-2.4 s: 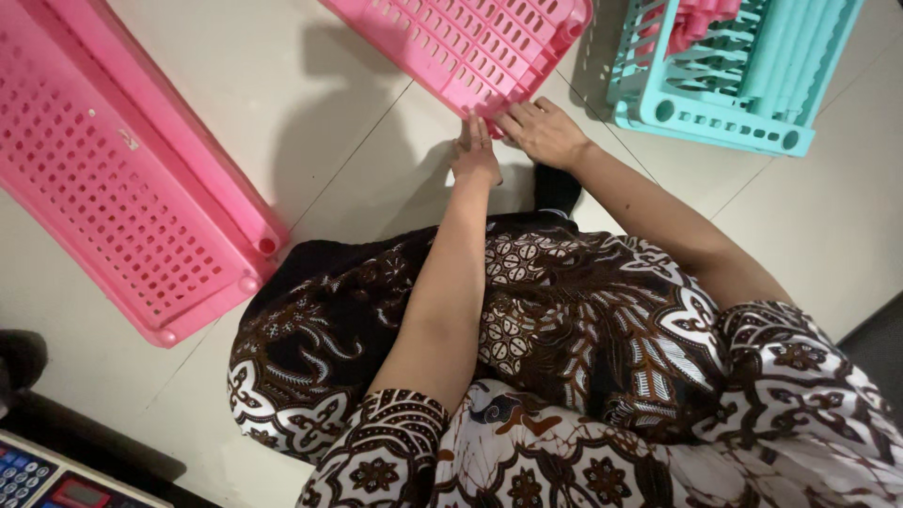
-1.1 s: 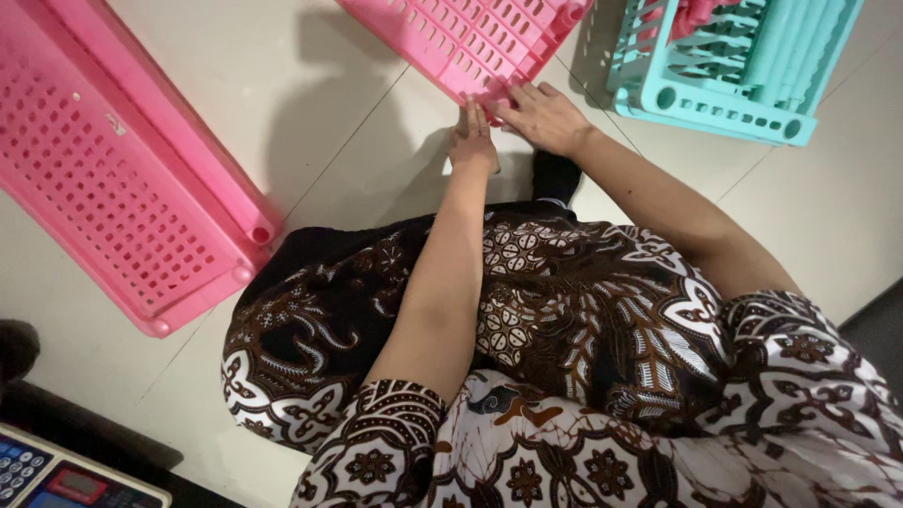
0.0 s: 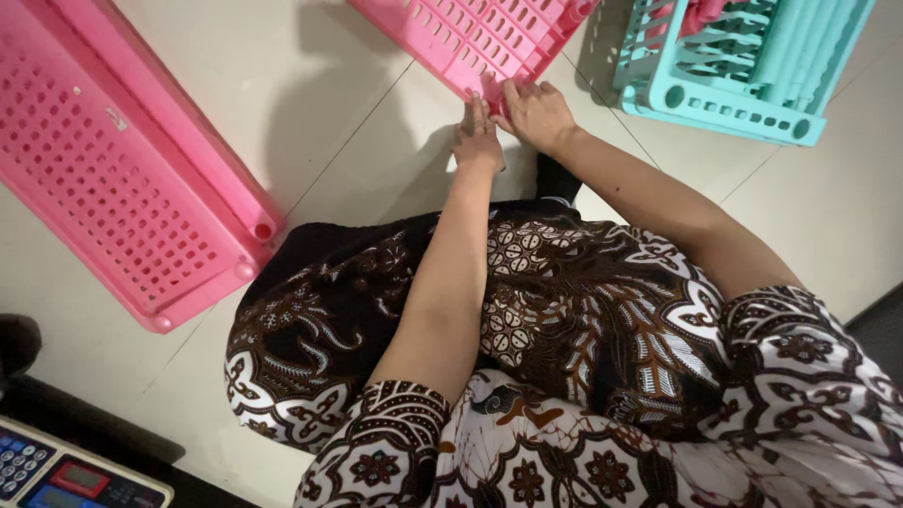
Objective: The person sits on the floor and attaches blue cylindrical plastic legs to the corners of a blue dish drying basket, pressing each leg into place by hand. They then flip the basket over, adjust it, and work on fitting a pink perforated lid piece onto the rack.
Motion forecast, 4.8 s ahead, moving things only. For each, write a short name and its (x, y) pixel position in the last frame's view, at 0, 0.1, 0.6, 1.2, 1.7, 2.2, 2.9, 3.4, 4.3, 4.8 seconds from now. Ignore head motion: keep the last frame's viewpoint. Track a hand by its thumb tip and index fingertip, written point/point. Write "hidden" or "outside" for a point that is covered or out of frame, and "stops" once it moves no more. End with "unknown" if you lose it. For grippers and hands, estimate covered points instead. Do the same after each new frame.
pink slotted plastic tray: (468, 28) (468, 25) (466, 21) (466, 26) (465, 28) (462, 25) outside outside outside (416, 9)
short pink plastic leg: (492, 93) (493, 102) (491, 97) (492, 98) (493, 102) (493, 102) (515, 108) hidden hidden hidden
short pink plastic leg: hidden hidden hidden hidden hidden hidden hidden hidden outside (570, 9)
left hand: (490, 157)/(486, 104) (490, 155)/(484, 101) (496, 162)/(482, 99) (490, 157)/(483, 102) (489, 161)/(482, 101) (494, 161)/(483, 100) (515, 129)/(498, 78) (523, 120)/(523, 82) (482, 128)/(464, 94) (477, 125)/(462, 89)
right hand: (496, 121)/(512, 86) (501, 124)/(509, 92) (503, 122)/(508, 84) (499, 119)/(513, 91) (502, 122)/(510, 91) (508, 123)/(506, 91) (564, 55)/(573, 37) (681, 14)/outside outside (576, 17)/outside

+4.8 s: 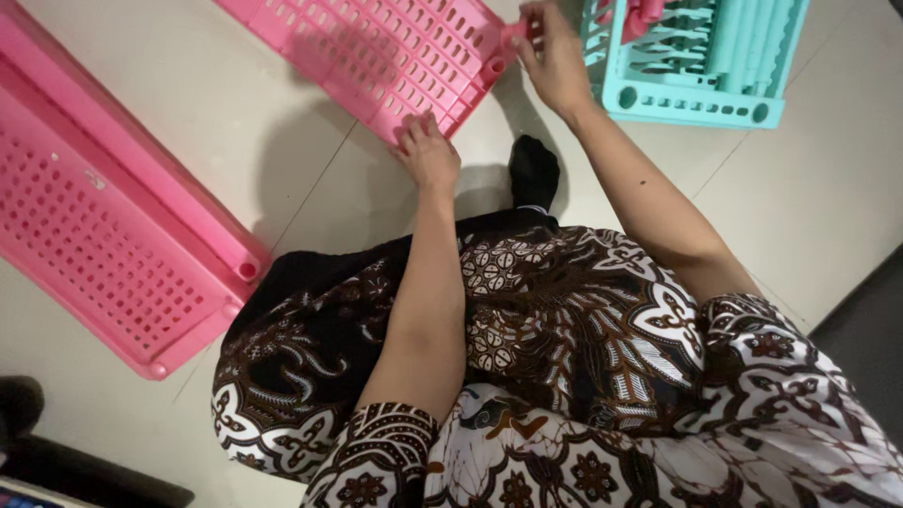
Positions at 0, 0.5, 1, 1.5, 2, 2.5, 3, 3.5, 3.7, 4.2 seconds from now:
pink slotted plastic tray: (374, 42) (388, 54) (396, 60) (389, 50) stops
short pink plastic leg: (516, 31) (500, 64) (496, 70) (493, 56) (493, 62) (493, 61) (498, 66) (496, 69) (503, 71) (503, 65)
left hand: (446, 146)/(427, 113) (473, 163)/(444, 109) (480, 169)/(459, 115) (480, 171)/(457, 117) (478, 171)/(455, 116) (480, 173)/(455, 118) stops
right hand: (522, 38)/(534, 17) (510, 71)/(516, 43) (520, 70)/(507, 50) (513, 72)/(510, 53) (512, 76)/(508, 47) (513, 78)/(507, 49) (509, 84)/(512, 55) (501, 91)/(509, 57) (496, 87)/(523, 58) (511, 80)/(516, 50)

